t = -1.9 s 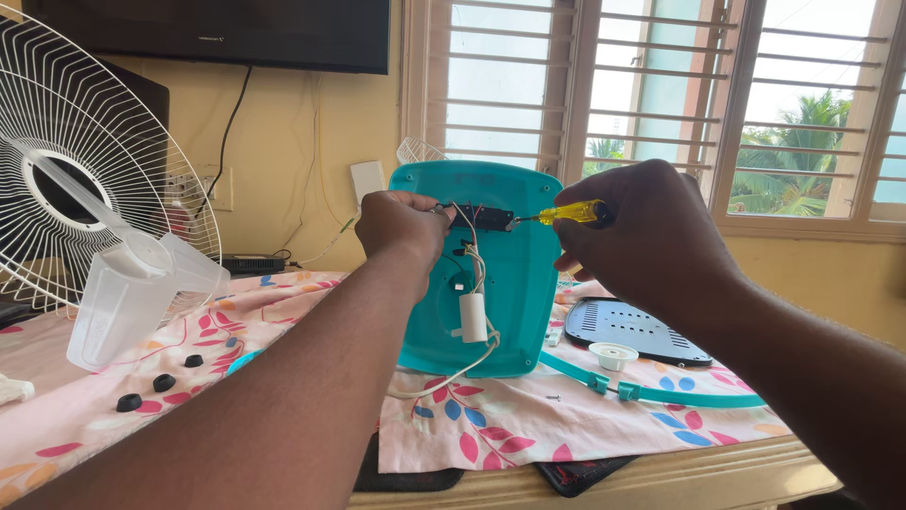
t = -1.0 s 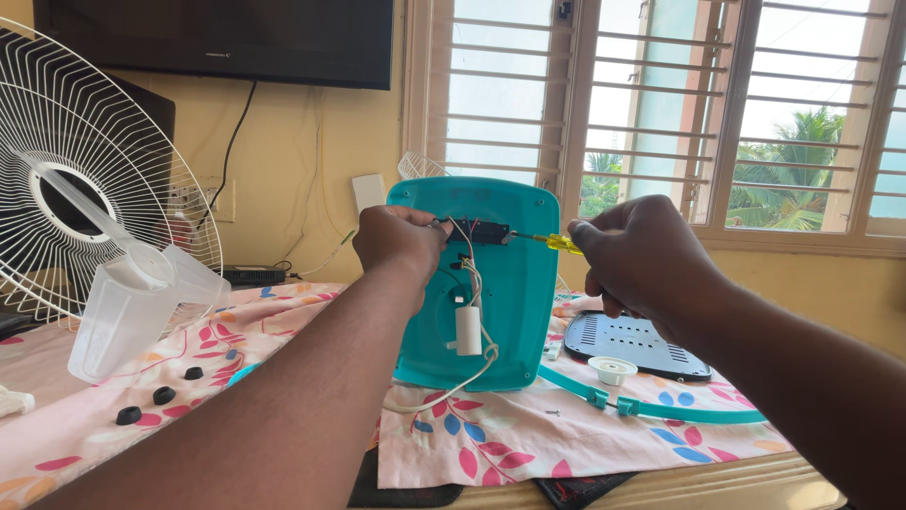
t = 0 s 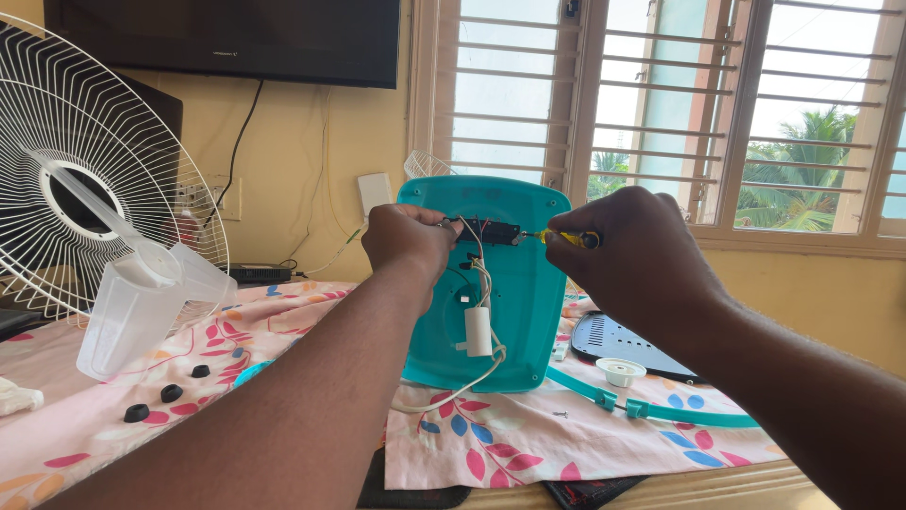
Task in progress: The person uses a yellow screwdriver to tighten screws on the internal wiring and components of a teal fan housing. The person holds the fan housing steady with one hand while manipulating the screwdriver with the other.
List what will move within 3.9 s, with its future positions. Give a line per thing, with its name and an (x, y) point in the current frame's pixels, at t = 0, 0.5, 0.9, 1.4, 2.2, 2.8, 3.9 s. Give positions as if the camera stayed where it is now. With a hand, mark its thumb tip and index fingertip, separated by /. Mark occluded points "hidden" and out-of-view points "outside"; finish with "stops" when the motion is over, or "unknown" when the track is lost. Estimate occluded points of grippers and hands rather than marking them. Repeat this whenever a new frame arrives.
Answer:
yellow screwdriver: (561, 237) (550, 238) (563, 235) (558, 244) (538, 238) (554, 257) (536, 234)
right hand: (541, 242)/(552, 229) (542, 231)/(572, 288) (578, 220)/(571, 257) (577, 233)/(553, 261) (567, 245)/(579, 229) (544, 240)/(531, 256) (571, 244)/(553, 231)

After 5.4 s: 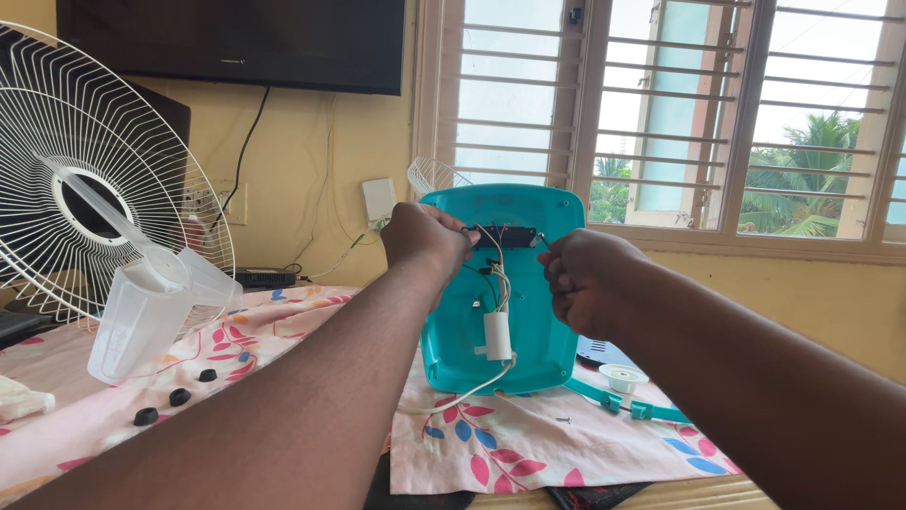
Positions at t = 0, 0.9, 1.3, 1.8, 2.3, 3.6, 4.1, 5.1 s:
yellow screwdriver: (549, 246) (568, 293) (604, 247) (577, 247) (578, 240) (574, 239) (582, 230) (573, 248)
right hand: (554, 253)/(545, 258) (579, 279)/(544, 298) (592, 262)/(595, 236) (567, 266)/(565, 246) (567, 258)/(571, 241) (584, 228)/(578, 241) (593, 227)/(592, 237) (566, 268)/(554, 246)

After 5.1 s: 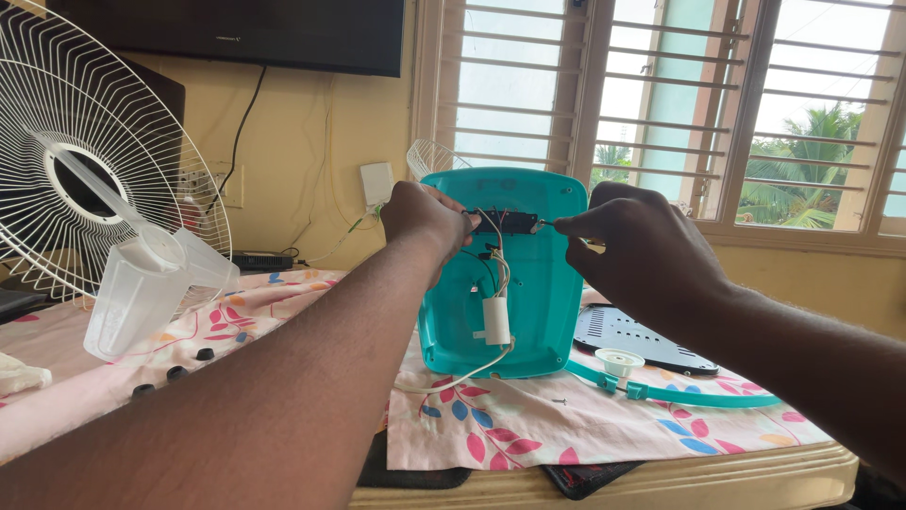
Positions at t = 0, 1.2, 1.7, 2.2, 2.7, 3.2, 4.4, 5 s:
yellow screwdriver: (575, 231) (592, 227) (581, 229) (575, 224) (577, 228) (574, 206) (501, 210) (491, 213)
right hand: (567, 251)/(556, 229) (576, 222)/(580, 213) (564, 236)/(560, 234) (565, 217)/(564, 224) (581, 218)/(577, 229) (558, 202)/(557, 200) (487, 221)/(488, 215) (484, 232)/(475, 219)

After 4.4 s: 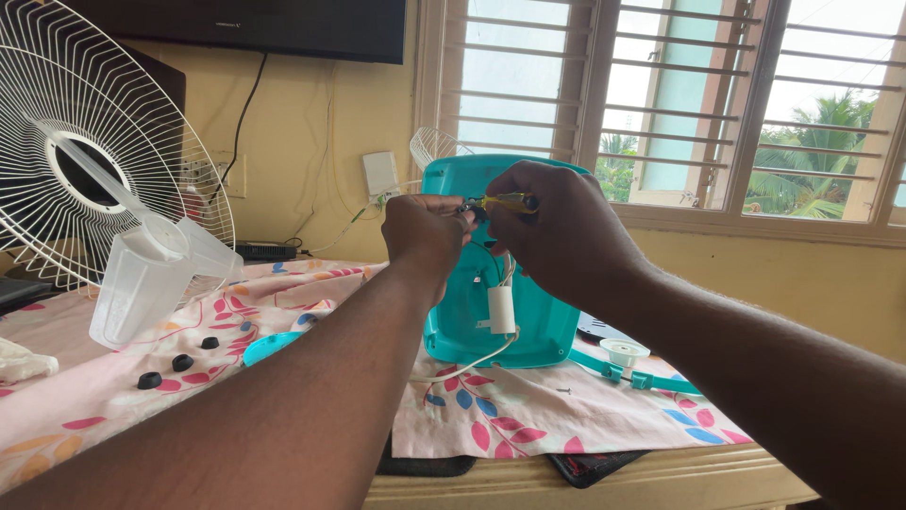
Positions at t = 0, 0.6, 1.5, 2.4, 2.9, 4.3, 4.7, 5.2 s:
yellow screwdriver: (504, 201) (495, 205) (505, 188) (477, 223) (491, 229) (485, 216) (483, 221) (483, 225)
left hand: (469, 216)/(464, 205) (470, 216)/(466, 206) (457, 213)/(459, 207) (479, 205)/(479, 209) (471, 212)/(479, 209) (473, 201)/(489, 212) (484, 197)/(480, 215) (473, 206)/(485, 205)
right hand: (491, 212)/(491, 207) (487, 224)/(479, 210) (484, 182)/(526, 227) (441, 235)/(479, 221) (464, 221)/(495, 270) (462, 222)/(495, 247) (450, 232)/(487, 225) (459, 203)/(482, 259)

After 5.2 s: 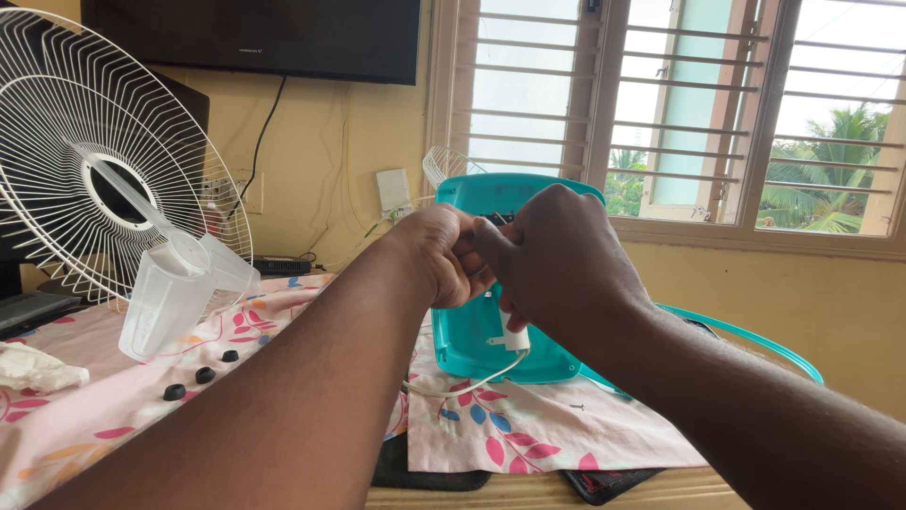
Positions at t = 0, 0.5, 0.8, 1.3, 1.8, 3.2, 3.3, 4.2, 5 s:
yellow screwdriver: (493, 243) (493, 247) (488, 230) (504, 232) (508, 243) (496, 227) (495, 226) (494, 223) (530, 234)
left hand: (482, 222)/(495, 221) (497, 214)/(501, 234) (489, 215)/(498, 224) (493, 212)/(492, 229) (477, 225)/(504, 221) (464, 218)/(487, 226) (459, 218)/(485, 224) (474, 234)/(489, 227) (469, 228)/(465, 215)
right hand: (469, 222)/(492, 275) (473, 252)/(499, 245) (498, 225)/(501, 214) (490, 239)/(521, 266) (530, 237)/(513, 263) (465, 228)/(504, 242) (484, 225)/(517, 276) (492, 228)/(516, 269) (548, 234)/(513, 247)

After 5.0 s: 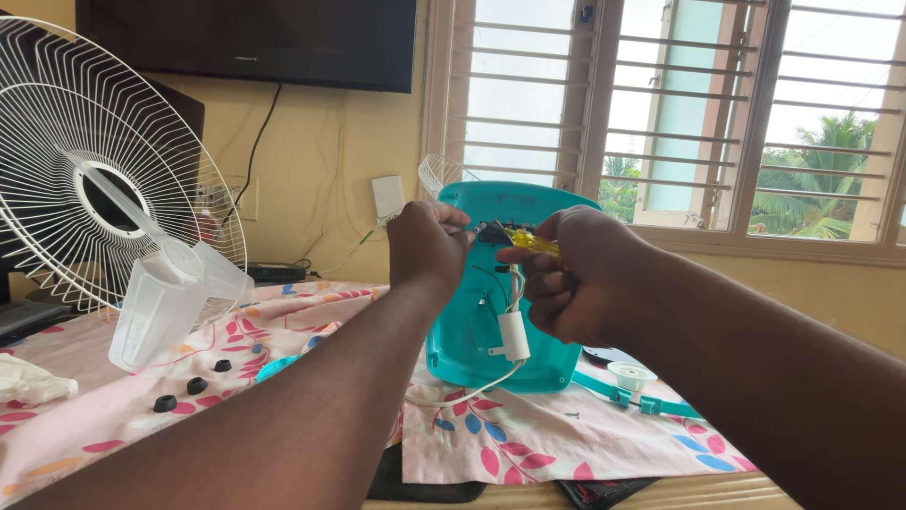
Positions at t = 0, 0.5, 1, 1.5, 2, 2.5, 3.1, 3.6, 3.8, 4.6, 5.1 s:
yellow screwdriver: (528, 241) (579, 210) (512, 225) (513, 221) (509, 223) (509, 219) (494, 233) (492, 231) (492, 231) (481, 231) (530, 247)
right hand: (545, 240)/(511, 254) (566, 213)/(562, 206) (505, 243)/(502, 225) (503, 234)/(502, 219) (497, 239)/(496, 221) (496, 233)/(494, 215) (483, 250)/(507, 253) (486, 207)/(510, 249) (478, 242)/(498, 213) (507, 220)/(490, 233) (566, 236)/(541, 238)

